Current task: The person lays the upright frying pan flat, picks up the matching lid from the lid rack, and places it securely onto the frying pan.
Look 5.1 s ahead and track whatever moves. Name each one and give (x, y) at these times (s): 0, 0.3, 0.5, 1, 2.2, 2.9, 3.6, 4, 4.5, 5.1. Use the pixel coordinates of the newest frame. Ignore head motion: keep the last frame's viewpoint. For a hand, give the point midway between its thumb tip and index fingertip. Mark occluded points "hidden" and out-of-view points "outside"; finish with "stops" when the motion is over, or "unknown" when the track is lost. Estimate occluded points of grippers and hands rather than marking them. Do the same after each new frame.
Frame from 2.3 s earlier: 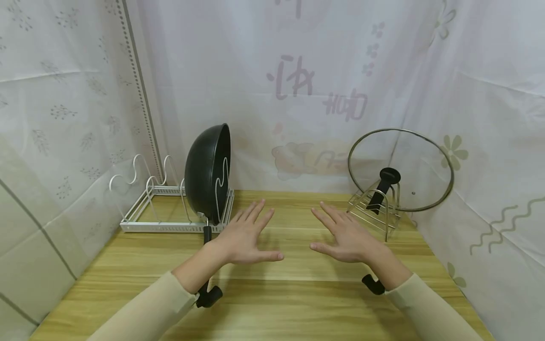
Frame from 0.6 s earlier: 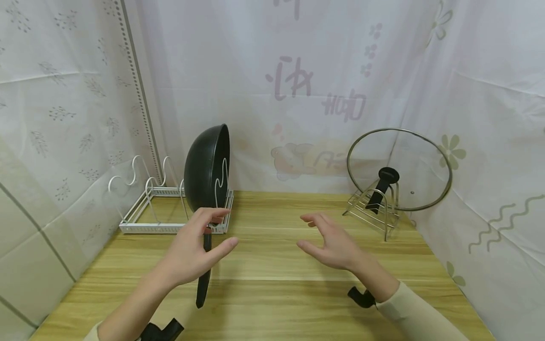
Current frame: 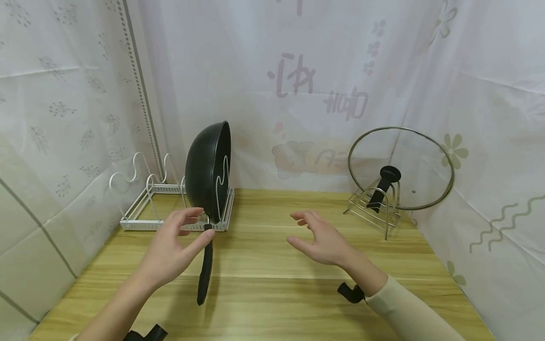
left hand: (200, 222) (197, 222) (198, 223) (198, 227) (214, 270) (211, 272) (210, 274) (209, 275) stops
right hand: (282, 229) (278, 228) (277, 229) (266, 229) (202, 229) (186, 226) (189, 227) stops

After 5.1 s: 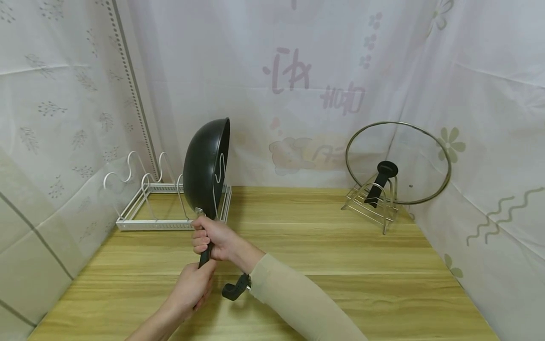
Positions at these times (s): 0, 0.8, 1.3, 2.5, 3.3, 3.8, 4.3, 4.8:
black frying pan: (206, 170) (204, 161) (203, 154) (198, 142) (197, 135) (196, 132) (203, 128) (217, 127)
left hand: (204, 276) (205, 274) (205, 274) (204, 271) (204, 270) (203, 271) (210, 269) (219, 269)
right hand: (189, 229) (187, 225) (187, 224) (184, 219) (183, 219) (184, 220) (189, 219) (200, 217)

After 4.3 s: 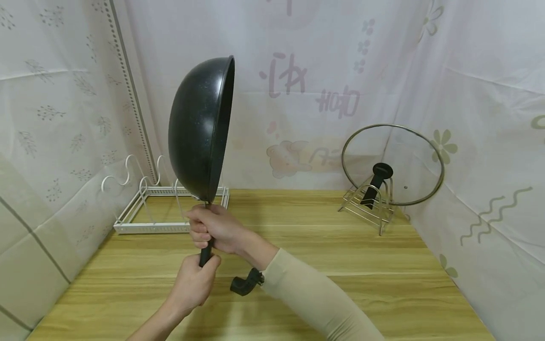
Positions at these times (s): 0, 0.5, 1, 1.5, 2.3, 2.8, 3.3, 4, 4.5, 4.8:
black frying pan: (201, 132) (214, 130) (227, 130) (237, 131) (259, 144) (269, 150) (278, 157) (287, 164) (291, 169) (293, 174)
left hand: (207, 271) (216, 271) (227, 271) (232, 271) (239, 268) (243, 267) (246, 264) (251, 261) (254, 260) (256, 259)
right hand: (187, 221) (198, 219) (210, 217) (219, 215) (235, 209) (242, 208) (248, 207) (255, 207) (261, 209) (263, 212)

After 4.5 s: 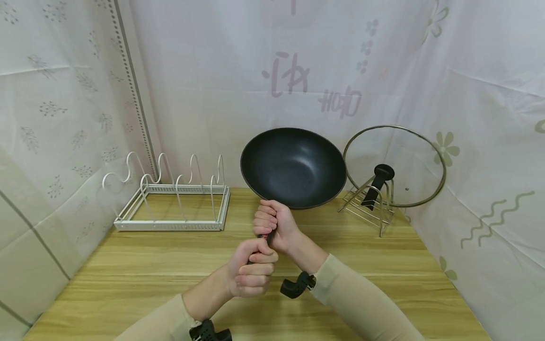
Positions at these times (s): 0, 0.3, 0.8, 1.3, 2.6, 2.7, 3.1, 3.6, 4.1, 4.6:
black frying pan: (293, 170) (295, 174) (296, 179) (295, 183) (297, 194) (297, 195) (298, 198) stops
left hand: (254, 260) (257, 259) (259, 259) (259, 259) (264, 265) stops
right hand: (261, 209) (264, 211) (266, 213) (266, 216) (270, 224) (270, 224) (270, 227) stops

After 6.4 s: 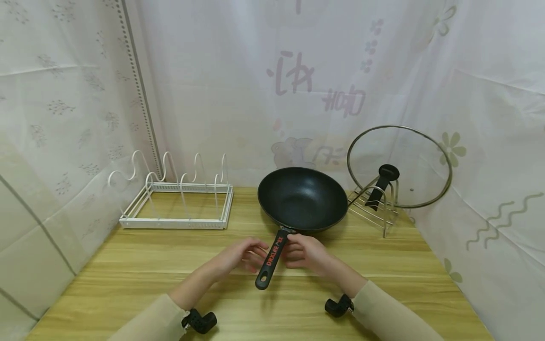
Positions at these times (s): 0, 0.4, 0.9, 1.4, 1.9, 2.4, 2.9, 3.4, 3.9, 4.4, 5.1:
left hand: (257, 246) (251, 243) (244, 236) (256, 231) (270, 239) (273, 246) (273, 247) (270, 247) (264, 246) (255, 244) (243, 239)
right hand: (277, 241) (291, 246) (316, 240) (342, 210) (343, 203) (342, 202) (342, 203) (342, 203) (340, 205) (338, 208) (334, 211)

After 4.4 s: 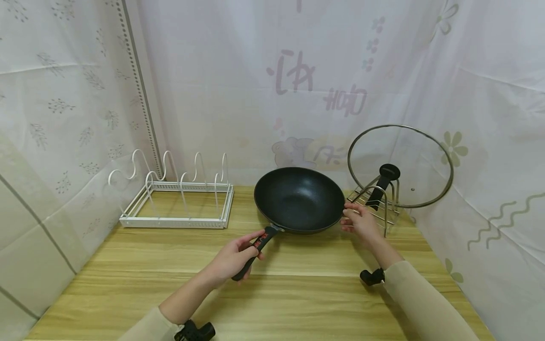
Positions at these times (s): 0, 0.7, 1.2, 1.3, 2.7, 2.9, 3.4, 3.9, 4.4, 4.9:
left hand: (255, 243) (244, 238) (240, 236) (238, 235) (230, 229) (229, 227) (226, 225) (223, 225) (220, 224) (218, 223)
right hand: (339, 208) (335, 211) (333, 213) (333, 213) (330, 217) (329, 218) (327, 220) stops

